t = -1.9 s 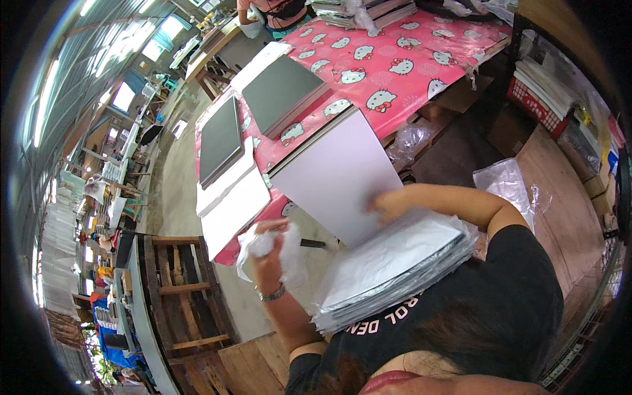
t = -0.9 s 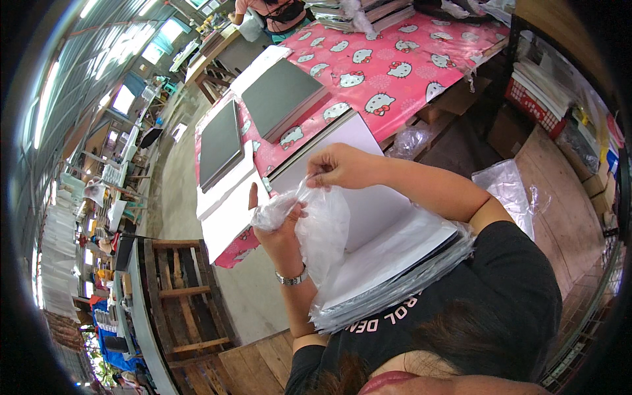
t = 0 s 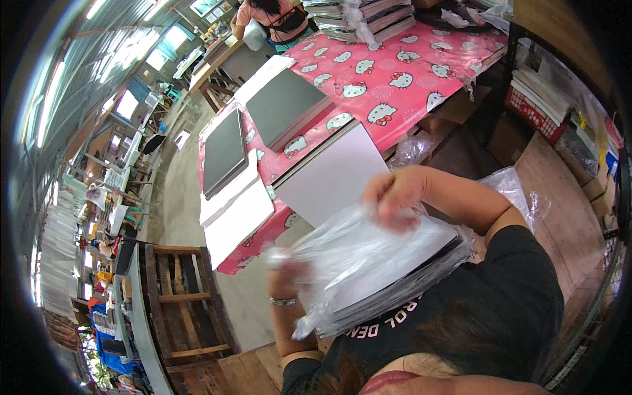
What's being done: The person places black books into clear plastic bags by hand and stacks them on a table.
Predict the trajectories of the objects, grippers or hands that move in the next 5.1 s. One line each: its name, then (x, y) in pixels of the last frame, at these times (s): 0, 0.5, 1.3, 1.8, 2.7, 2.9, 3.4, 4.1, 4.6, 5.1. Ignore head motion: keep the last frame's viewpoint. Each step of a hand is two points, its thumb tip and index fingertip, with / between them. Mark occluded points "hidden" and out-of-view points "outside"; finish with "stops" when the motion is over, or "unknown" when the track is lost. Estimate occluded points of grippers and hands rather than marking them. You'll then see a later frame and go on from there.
bunch of clear plastic bags: (291, 265) (274, 265) (296, 236) (290, 259) (310, 255) (298, 226) (304, 218) (319, 220) (326, 258) (268, 276)
thin white-faced book: (331, 180) (331, 180) (349, 197) (362, 208) (395, 258) stops
clear plastic bag: (341, 247) (331, 236) (330, 172) (356, 205) (395, 258) stops
clear plastic bag: hidden hidden hidden hidden hidden hidden hidden (341, 222) (367, 226) (313, 253)
left hand: (288, 263)/(295, 255) (284, 271)/(293, 261) (269, 213)/(270, 205) (286, 250)/(282, 241) (319, 242)/(317, 225) (304, 221)/(298, 194) (303, 205)/(287, 199) (311, 206)/(299, 206) (326, 276)/(330, 262) (255, 279)/(267, 264)
right hand: (385, 230)/(381, 237) (378, 200)/(365, 204) (369, 145)/(356, 126) (396, 177)/(390, 174) (352, 199)/(338, 188) (312, 215)/(286, 172) (316, 197)/(321, 191) (320, 182)/(325, 182) (378, 188)/(379, 202) (378, 228)/(385, 227)

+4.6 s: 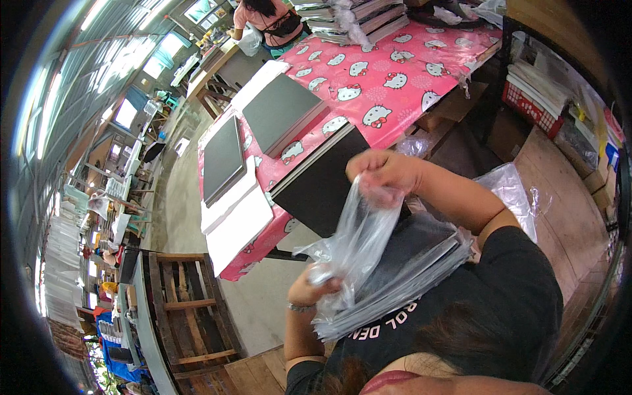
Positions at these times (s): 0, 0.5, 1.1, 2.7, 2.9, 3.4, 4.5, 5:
bunch of clear plastic bags: (324, 265) (267, 285) (317, 266) hidden (299, 264) (302, 226) (308, 272) (273, 270)
thin black-faced book: (324, 188) (324, 188) (324, 188) (390, 261) (408, 261) stops
clear plastic bag: (360, 232) (306, 281) (355, 205) (390, 261) (408, 261) stops
clear plastic bag: hidden hidden hidden hidden hidden hidden (352, 234) (329, 240)
left hand: (325, 283)/(328, 268) (255, 288)/(266, 273) (319, 266)/(321, 257) (333, 277)/(333, 274) (289, 250)/(284, 237) (290, 216)/(284, 208) (301, 272)/(311, 257) (261, 264)/(273, 258)
right hand: (368, 195)/(370, 208) (373, 233)/(379, 232) (381, 150)/(366, 154) (418, 213)/(415, 211) (358, 192)/(351, 185) (304, 204)/(307, 200) (361, 203)/(360, 207) (377, 198)/(382, 202)

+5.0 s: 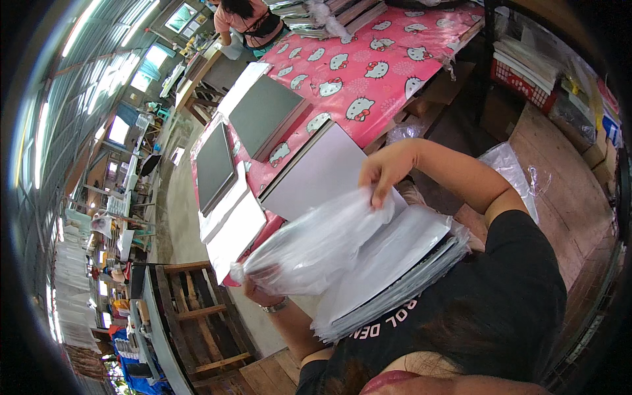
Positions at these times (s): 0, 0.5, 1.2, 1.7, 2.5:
bunch of clear plastic bags: (269, 274) (286, 247) (282, 255) (286, 248) (293, 234)
thin white-faced book: (318, 173) (335, 200) (350, 224) (385, 253) (380, 264)
clear plastic bag: (318, 242) (312, 191) (346, 218) (385, 253) (380, 264)
left hand: (256, 269)/(268, 262) (264, 230)/(258, 218) (287, 252)/(286, 248) (347, 269)/(347, 266) (281, 225)/(275, 215)
right hand: (365, 194)/(371, 198) (350, 143)/(332, 126) (386, 168)/(377, 163) (417, 197)/(415, 200) (292, 215)/(294, 207)

